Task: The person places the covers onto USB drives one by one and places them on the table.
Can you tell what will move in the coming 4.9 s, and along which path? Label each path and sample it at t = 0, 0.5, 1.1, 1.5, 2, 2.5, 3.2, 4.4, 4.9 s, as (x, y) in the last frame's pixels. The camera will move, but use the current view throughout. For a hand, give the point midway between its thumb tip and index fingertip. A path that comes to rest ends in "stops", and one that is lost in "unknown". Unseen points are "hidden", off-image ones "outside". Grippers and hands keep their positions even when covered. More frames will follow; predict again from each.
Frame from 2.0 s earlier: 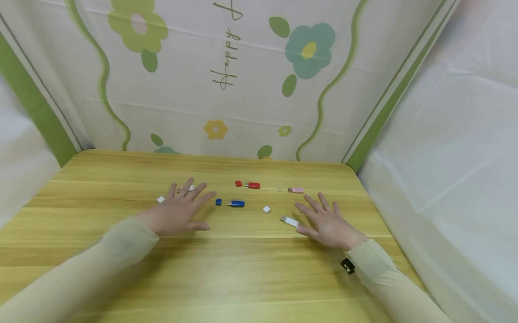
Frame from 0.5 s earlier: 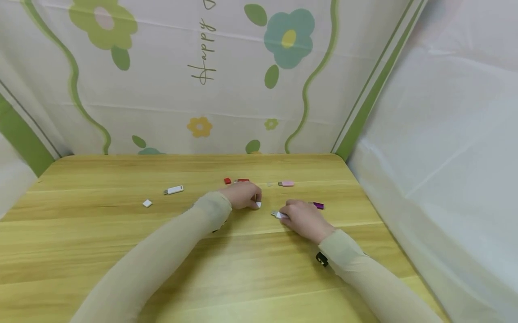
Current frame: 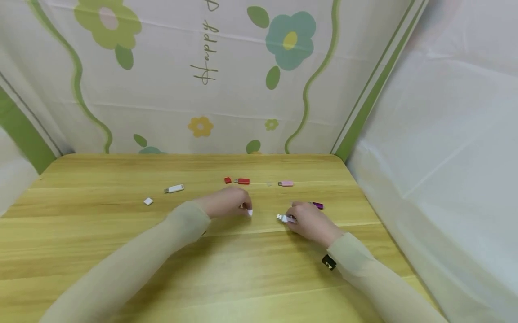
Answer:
white USB cap: (250, 213) (207, 247) (178, 273) (181, 275) (190, 268) (193, 263) (194, 265) (199, 264) (200, 262)
white USB drive: (287, 219) (275, 238) (255, 257) (244, 261) (233, 261) (224, 262) (216, 264) (212, 263) (212, 262)
left hand: (249, 217) (205, 253) (179, 280) (181, 282) (190, 275) (192, 268) (193, 268) stops
right hand: (286, 223) (276, 243) (255, 262) (244, 268) (233, 268) (225, 269) (217, 270) stops

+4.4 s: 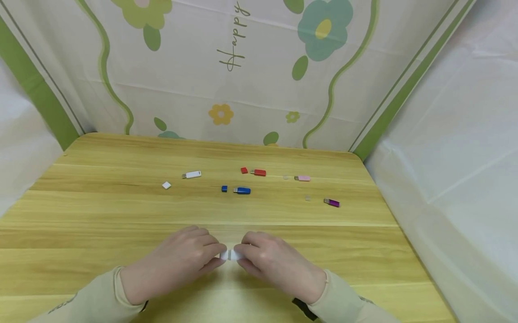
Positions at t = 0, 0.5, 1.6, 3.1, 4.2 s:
white USB cap: (224, 255) (225, 253) (228, 244) (235, 216) (239, 209)
white USB drive: (236, 255) (235, 253) (236, 244) (242, 216) (243, 209)
left hand: (220, 259) (221, 259) (223, 250) (235, 221) (239, 212)
right hand: (237, 261) (237, 260) (237, 249) (241, 222) (242, 212)

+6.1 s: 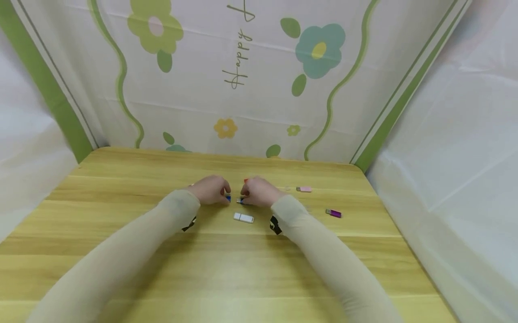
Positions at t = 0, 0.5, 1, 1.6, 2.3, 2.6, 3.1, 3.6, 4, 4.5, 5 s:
blue USB cap: (228, 198) (227, 198) (223, 199) (212, 227) (226, 249) (229, 253) (235, 256) (237, 257) (237, 258) (238, 255) (237, 248)
blue USB drive: (243, 201) (243, 201) (261, 204) (286, 224) (278, 241) (271, 245) (261, 253) (253, 258) (251, 258) (246, 255) (243, 249)
left hand: (228, 200) (227, 203) (223, 206) (211, 234) (225, 257) (229, 261) (235, 262) (237, 264) (238, 265) (238, 262) (237, 257)
right hand: (241, 201) (242, 205) (260, 211) (283, 230) (275, 245) (267, 250) (256, 258) (250, 263) (248, 263) (243, 261) (241, 254)

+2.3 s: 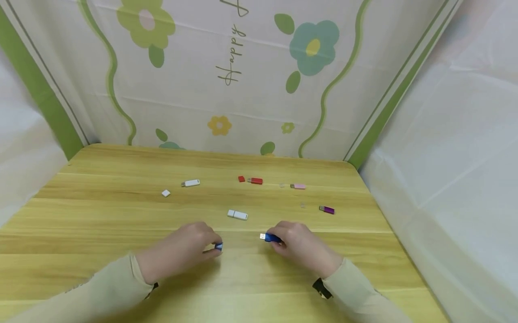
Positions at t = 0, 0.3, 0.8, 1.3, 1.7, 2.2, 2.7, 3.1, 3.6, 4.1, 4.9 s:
blue USB cap: (219, 247) (222, 250) (227, 253) (229, 255) (229, 256) (230, 253) (230, 247) (230, 246) (232, 248) (237, 238) (240, 197)
blue USB drive: (271, 238) (264, 242) (253, 250) (246, 255) (244, 255) (239, 253) (236, 246) (236, 246) (237, 248) (246, 239) (248, 198)
left hand: (218, 255) (222, 259) (228, 260) (229, 261) (231, 262) (231, 259) (230, 254) (230, 252) (230, 252) (240, 243) (241, 204)
right hand: (268, 242) (261, 247) (249, 255) (243, 260) (241, 261) (236, 258) (233, 252) (233, 249) (233, 250) (241, 243) (244, 203)

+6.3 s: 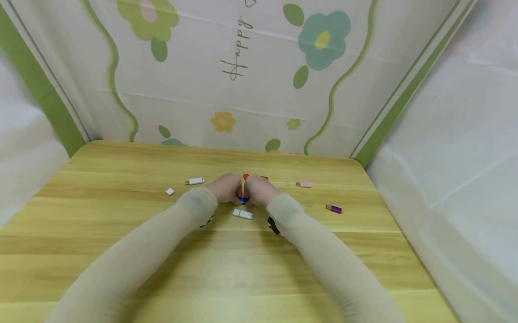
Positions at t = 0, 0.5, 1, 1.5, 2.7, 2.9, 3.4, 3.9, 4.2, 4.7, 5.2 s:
red USB cap: (245, 176) (245, 176) (245, 176) (245, 176) (247, 177) (247, 178) (246, 178) (237, 182) (231, 201) (225, 239) (226, 257)
red USB drive: (265, 179) (265, 179) (265, 179) (265, 179) (263, 179) (262, 178) (262, 178) (278, 184) (280, 202) (276, 232) (266, 251)
left hand: (239, 203) (239, 204) (239, 204) (239, 204) (247, 181) (249, 181) (248, 181) (241, 190) (232, 212) (225, 246) (226, 263)
right hand: (246, 205) (247, 205) (247, 205) (247, 206) (264, 178) (261, 180) (260, 183) (275, 190) (278, 207) (273, 236) (263, 256)

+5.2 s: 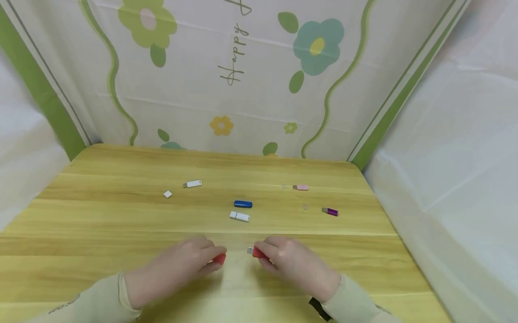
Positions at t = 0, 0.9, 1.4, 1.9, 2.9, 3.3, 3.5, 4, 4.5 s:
red USB cap: (220, 259) (224, 262) (226, 262) (228, 258) (227, 254) (227, 253) (228, 254) (231, 239) (238, 235)
red USB drive: (259, 253) (241, 263) (239, 261) (238, 258) (235, 254) (234, 254) (232, 255) (243, 239) (245, 236)
left hand: (219, 265) (224, 271) (228, 269) (230, 264) (230, 259) (232, 257) (236, 257) (234, 245) (237, 240)
right hand: (256, 258) (239, 269) (237, 267) (235, 262) (233, 259) (233, 258) (230, 258) (245, 245) (245, 241)

